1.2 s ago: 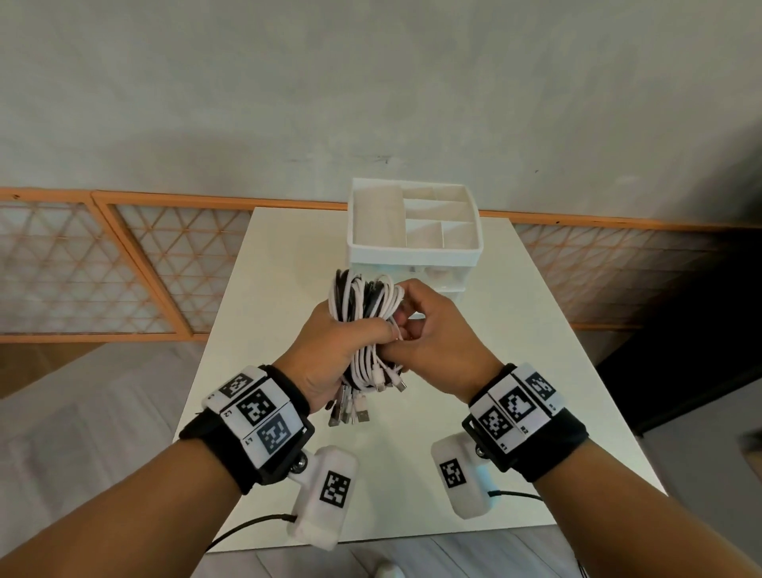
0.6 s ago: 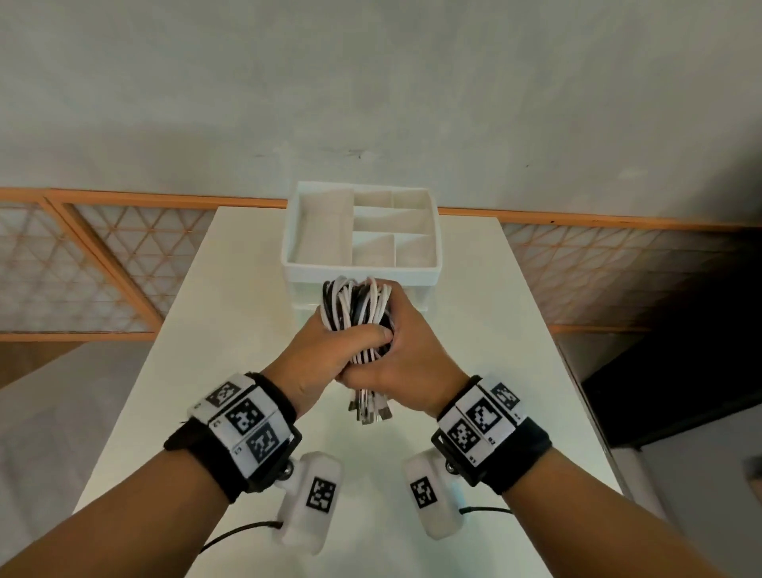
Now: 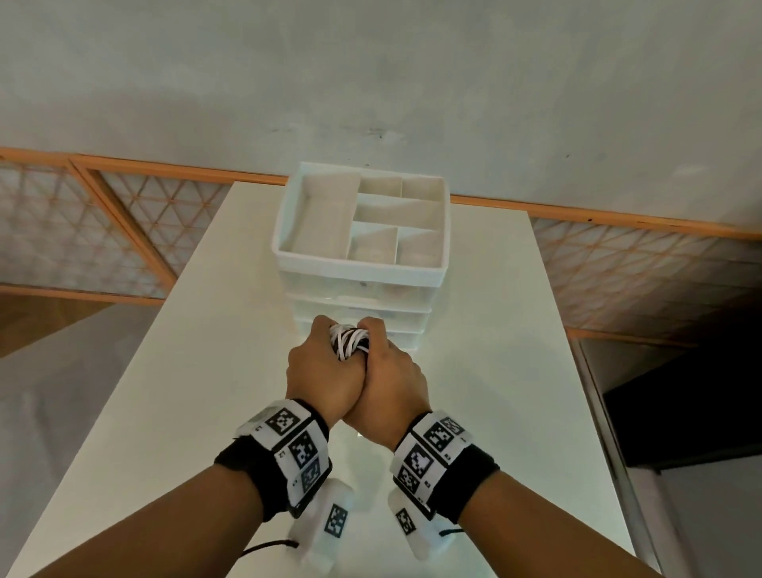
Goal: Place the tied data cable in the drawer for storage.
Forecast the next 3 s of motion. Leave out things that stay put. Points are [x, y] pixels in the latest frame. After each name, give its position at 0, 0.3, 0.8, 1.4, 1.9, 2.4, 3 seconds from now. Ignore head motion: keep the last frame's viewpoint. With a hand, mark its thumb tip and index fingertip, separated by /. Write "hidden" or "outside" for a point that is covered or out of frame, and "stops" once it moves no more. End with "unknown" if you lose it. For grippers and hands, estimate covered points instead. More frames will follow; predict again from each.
bundle of black and white data cables: [349, 342] [352, 345] [391, 328] [387, 310] [342, 324] [342, 342] [343, 347]
translucent plastic drawer: [393, 341] [393, 341] [360, 337] [350, 348] [331, 357] [342, 366] [342, 366]
left hand: [359, 341]/[348, 337] [370, 362]/[358, 345] [359, 320]/[358, 319] [343, 348]/[347, 339] [304, 330]/[302, 333] [345, 344]/[343, 302] [324, 345]/[328, 324]
right hand: [329, 391]/[354, 328] [336, 379]/[356, 337] [383, 360]/[399, 309] [378, 346]/[391, 286] [351, 363]/[342, 301] [339, 377]/[349, 317] [354, 388]/[363, 354]

